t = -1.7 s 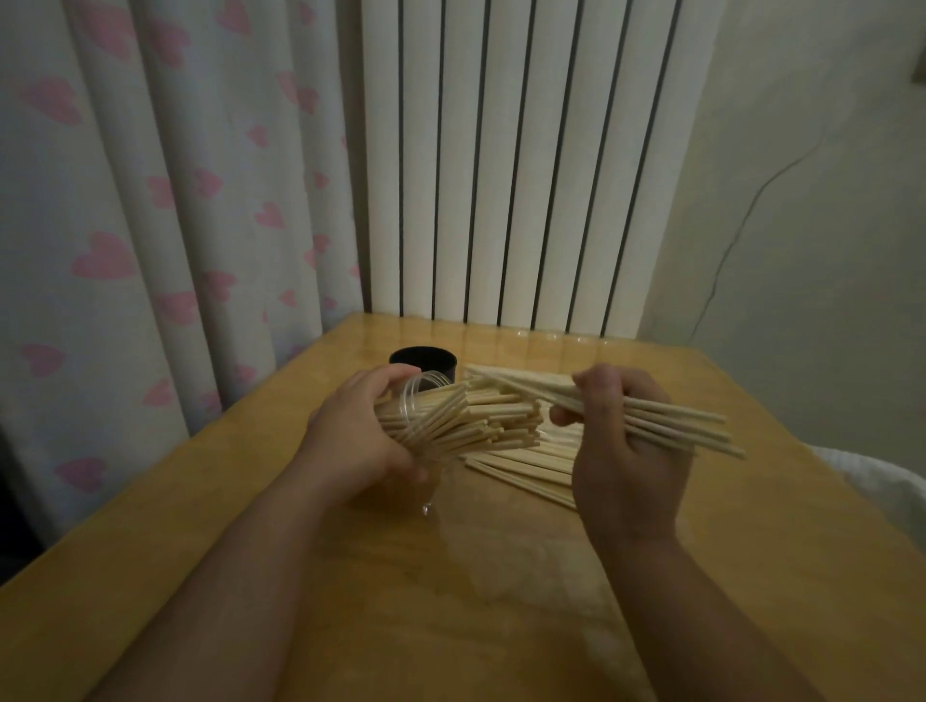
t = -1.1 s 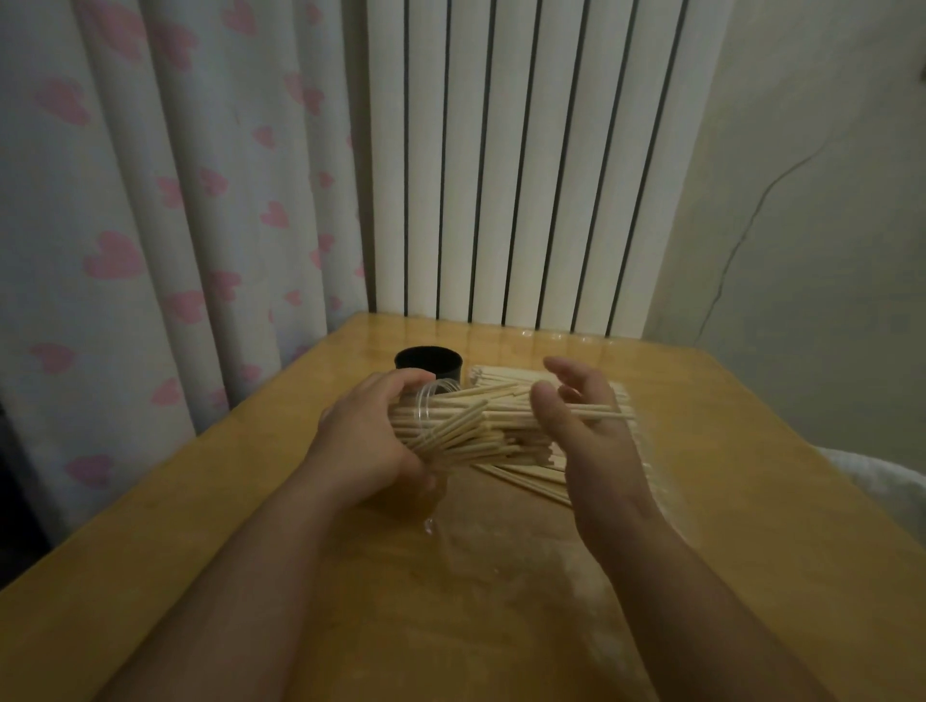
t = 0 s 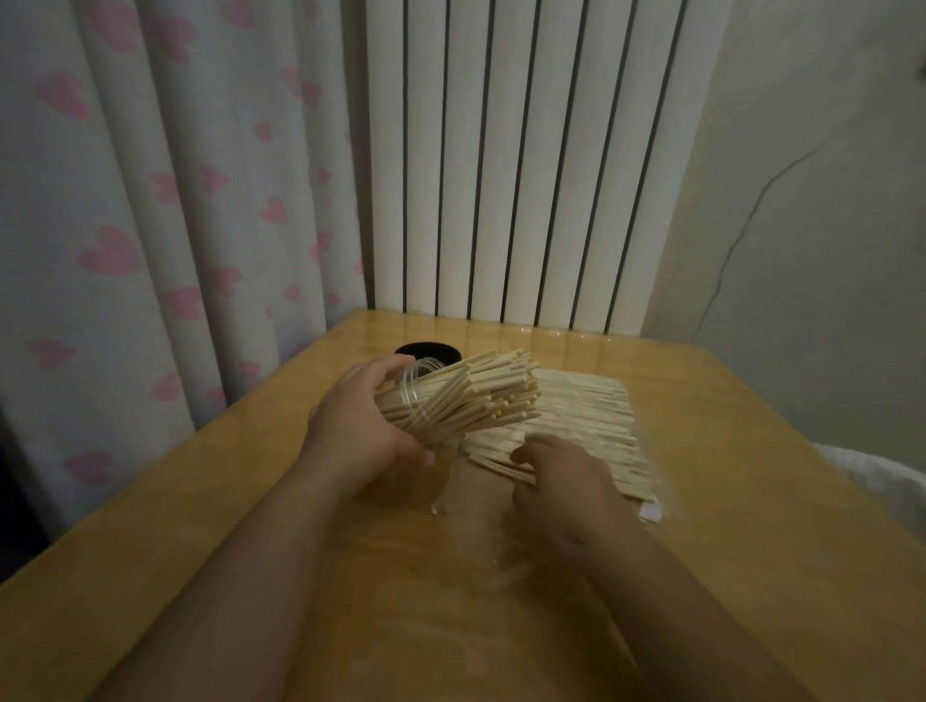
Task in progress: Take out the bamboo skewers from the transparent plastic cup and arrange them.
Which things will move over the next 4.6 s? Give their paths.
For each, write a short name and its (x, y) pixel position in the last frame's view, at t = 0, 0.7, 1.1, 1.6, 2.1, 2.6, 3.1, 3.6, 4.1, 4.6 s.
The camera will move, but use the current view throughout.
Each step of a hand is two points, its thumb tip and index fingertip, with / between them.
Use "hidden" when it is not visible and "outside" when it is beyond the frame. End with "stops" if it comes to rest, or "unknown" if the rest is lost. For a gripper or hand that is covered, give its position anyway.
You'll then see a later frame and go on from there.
clear plastic cup of bamboo skewers: (402, 401) (399, 401) (399, 401) (400, 400) (401, 400) (400, 401) (391, 398) (397, 402) (408, 414) (412, 417)
small bunch of bamboo skewers: (550, 479) (553, 481) (557, 483) (563, 490) (566, 489) (564, 474) (578, 471) (596, 408) (602, 396) (533, 403)
left hand: (438, 466)/(417, 352) (436, 462)/(409, 351) (436, 465)/(411, 352) (438, 464)/(413, 353) (441, 465)/(414, 353) (437, 464)/(414, 352) (424, 458)/(401, 350) (421, 474)/(418, 361) (431, 486)/(433, 367) (439, 493)/(445, 367)
right hand: (519, 474)/(504, 453) (530, 469)/(514, 461) (523, 464)/(516, 461) (530, 477)/(515, 466) (536, 479)/(530, 478) (534, 458)/(522, 449) (536, 437)/(527, 434) (556, 365)/(564, 395) (571, 347)/(554, 369) (495, 376)/(511, 353)

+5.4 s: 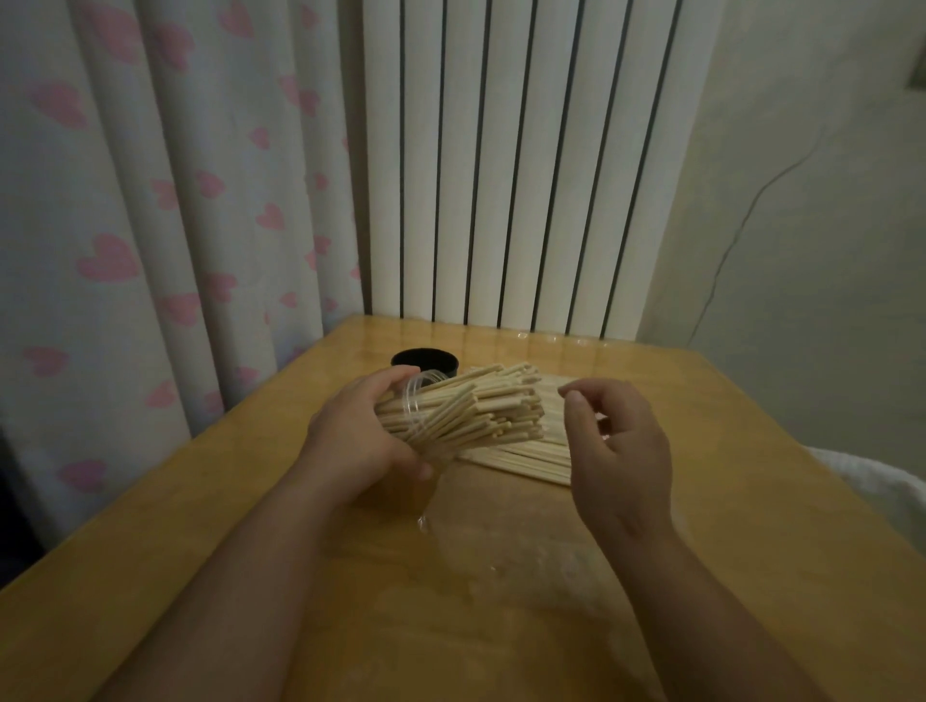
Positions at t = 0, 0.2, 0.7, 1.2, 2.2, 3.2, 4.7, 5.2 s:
small bunch of bamboo skewers: (550, 468) (550, 468) (550, 468) (549, 479) (553, 483) (557, 495) (588, 421) (594, 406)
left hand: (443, 486)/(432, 363) (438, 478)/(419, 359) (428, 472)/(408, 361) (427, 474)/(407, 362) (424, 474)/(407, 362) (429, 476)/(410, 361) (423, 477)/(413, 364) (428, 493)/(430, 375)
right hand: (572, 394)/(556, 394) (564, 418)/(549, 403) (529, 475)/(507, 434) (523, 476)/(521, 463) (523, 477)/(523, 460) (522, 482)/(508, 468) (553, 374)/(558, 393) (585, 368)/(552, 384)

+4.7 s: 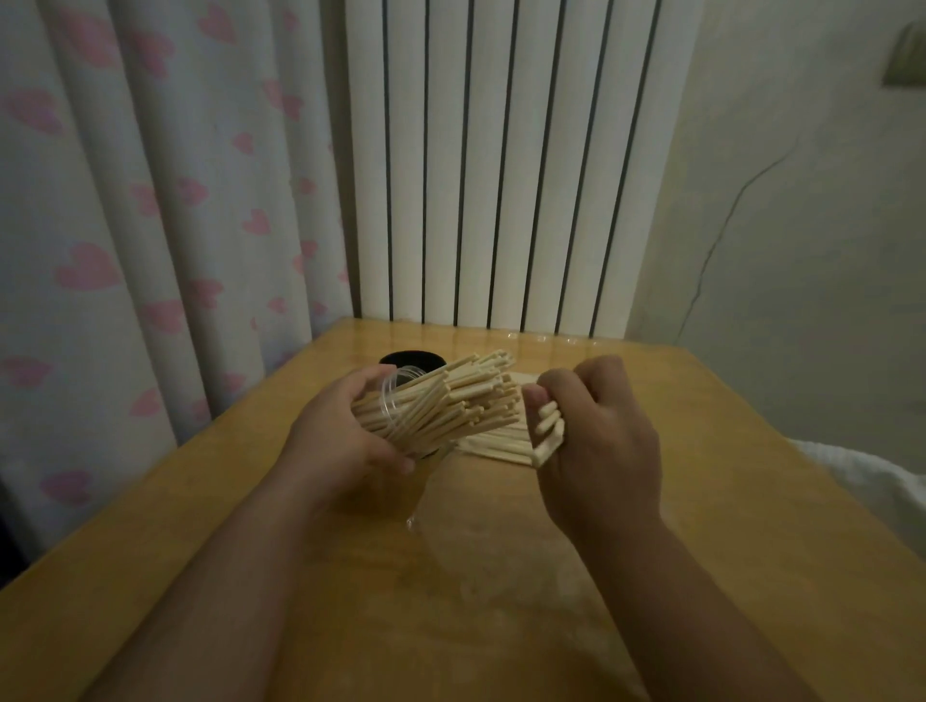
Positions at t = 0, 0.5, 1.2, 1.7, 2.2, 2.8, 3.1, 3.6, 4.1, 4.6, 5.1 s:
clear plastic cup of bamboo skewers: (382, 411) (391, 426) (397, 430) (398, 431) (382, 411) stops
small bunch of bamboo skewers: (567, 420) (575, 404) (485, 415) (459, 414) hidden hidden hidden hidden hidden hidden hidden
small bunch of bamboo skewers: hidden hidden hidden hidden hidden (539, 462) (539, 462) (538, 474) (542, 496) (545, 502) (548, 484)
left hand: (412, 479)/(400, 366) (417, 495)/(417, 377) (420, 498)/(426, 380) (421, 499)/(427, 381) (417, 477)/(401, 365) stops
right hand: (535, 374)/(543, 392) (569, 367)/(536, 384) (583, 365)/(546, 352) (516, 384)/(485, 366) (558, 414)/(542, 411) (506, 498)/(510, 454) (516, 477)/(520, 447) (512, 469)/(519, 474) (507, 486)/(510, 490) (508, 497)/(516, 492) (505, 474)/(513, 477)

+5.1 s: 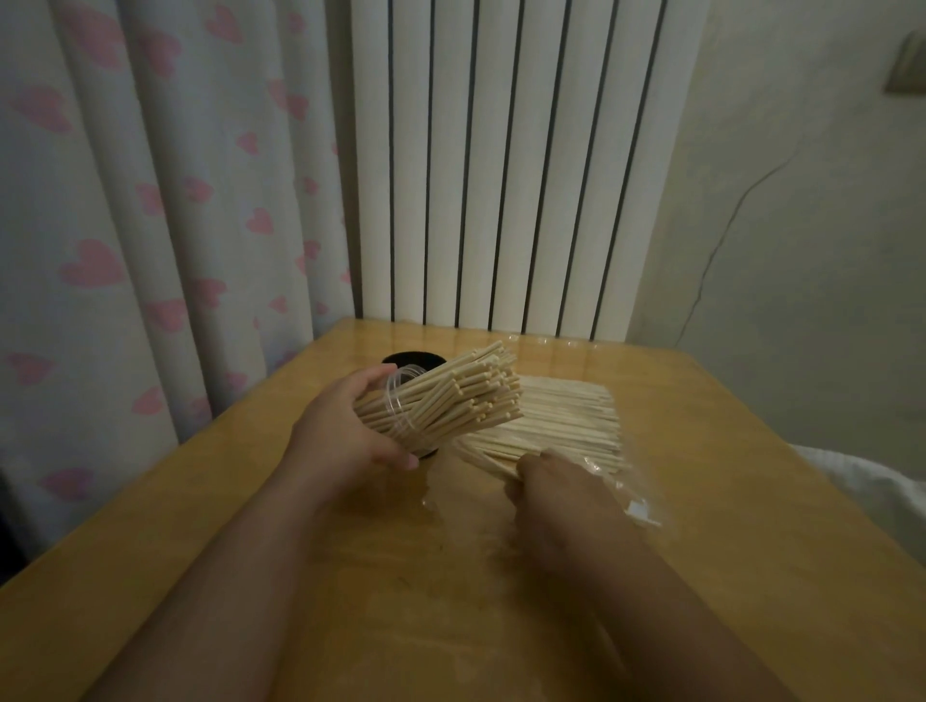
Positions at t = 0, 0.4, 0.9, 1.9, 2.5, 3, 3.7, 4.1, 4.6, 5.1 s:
clear plastic cup of bamboo skewers: (383, 410) (384, 409) (381, 412) (400, 433) (401, 431) (415, 444) (405, 428) (384, 407) stops
small bunch of bamboo skewers: (550, 486) (552, 474) (583, 424) (525, 423) (466, 416) hidden hidden hidden hidden hidden
left hand: (416, 475)/(398, 366) (417, 474)/(397, 365) (410, 481)/(400, 372) (426, 502)/(432, 383) (423, 499)/(431, 384) (439, 501)/(444, 383) (444, 478)/(431, 372) (434, 455)/(395, 353) stops
right hand: (507, 476)/(515, 479) (486, 461)/(516, 473) (559, 378)/(562, 408) (509, 385)/(489, 390) (549, 372)/(521, 359) (535, 386)/(497, 369) (561, 399)/(537, 379) (529, 460)/(506, 473) (509, 480)/(522, 455) (525, 462)/(513, 452)

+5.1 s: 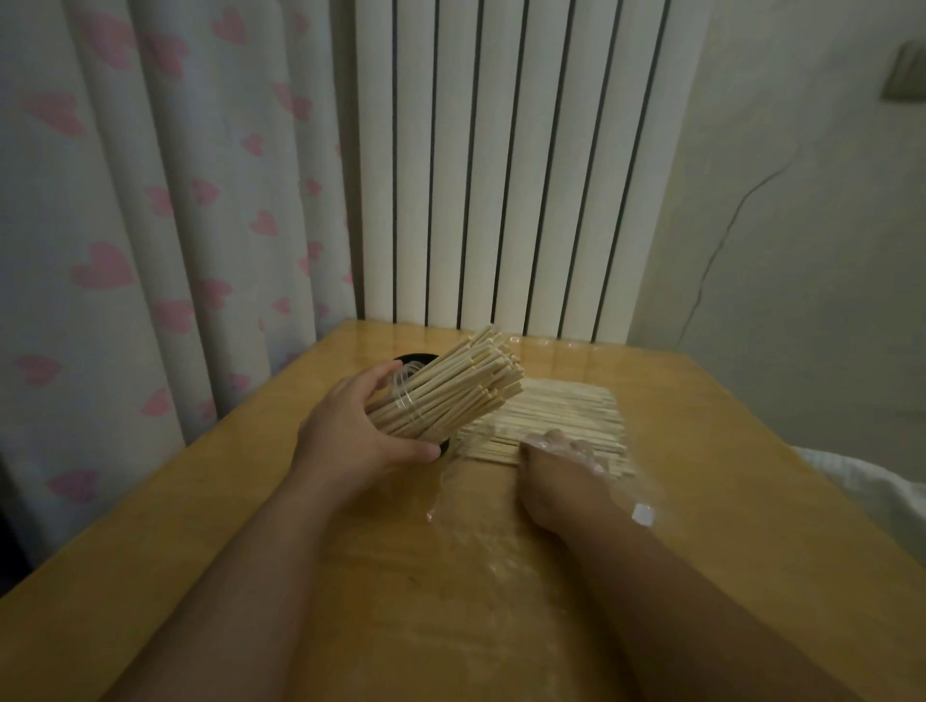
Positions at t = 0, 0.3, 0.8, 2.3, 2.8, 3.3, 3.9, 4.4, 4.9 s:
clear plastic cup of bamboo skewers: (394, 407) (396, 408) (399, 409) (403, 417) (404, 424) (411, 430) (414, 432) (411, 429) (400, 415)
small bunch of bamboo skewers: (544, 462) (545, 478) (550, 499) (572, 436) (613, 405) (575, 399) (486, 410) (479, 406) hidden
left hand: (446, 453)/(401, 352) (446, 456)/(403, 353) (449, 459)/(407, 355) (449, 469)/(410, 362) (442, 490)/(428, 379) (445, 495)/(433, 382) (444, 494)/(436, 382) (445, 490)/(432, 378) (444, 467)/(406, 365)
right hand: (532, 463)/(519, 454) (505, 467)/(517, 470) (520, 502)/(518, 483) (523, 404)/(546, 441) (580, 361)/(569, 358) (563, 361)/(534, 387) (532, 372)/(515, 365) (548, 373)/(525, 357) (528, 428)/(517, 456)

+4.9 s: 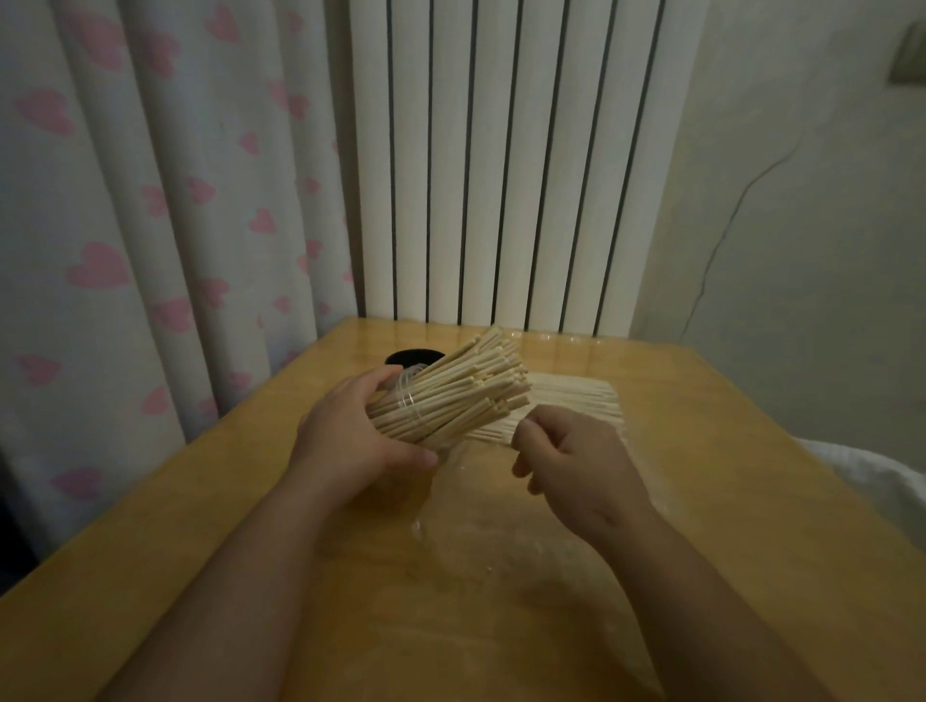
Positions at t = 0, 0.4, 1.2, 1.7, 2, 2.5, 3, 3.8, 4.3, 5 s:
small bunch of bamboo skewers: hidden (542, 447) (543, 459) (550, 495) (549, 489) (562, 478) (590, 394) (578, 387) (484, 405) hidden
left hand: (440, 463)/(401, 360) (443, 450)/(395, 356) (444, 448)/(391, 353) (447, 452)/(393, 356) (444, 452)/(391, 355) (439, 449)/(391, 360) (430, 462)/(397, 364) (439, 488)/(427, 375) (439, 490)/(427, 377) (448, 466)/(407, 362)
right hand: (523, 422)/(511, 450) (495, 486)/(501, 444) (527, 451)/(509, 455) (528, 493)/(528, 490) (531, 488)/(518, 474) (503, 465)/(509, 468) (560, 359)/(562, 384) (566, 352)/(536, 381) (560, 349)/(547, 335) (558, 381)/(546, 402)

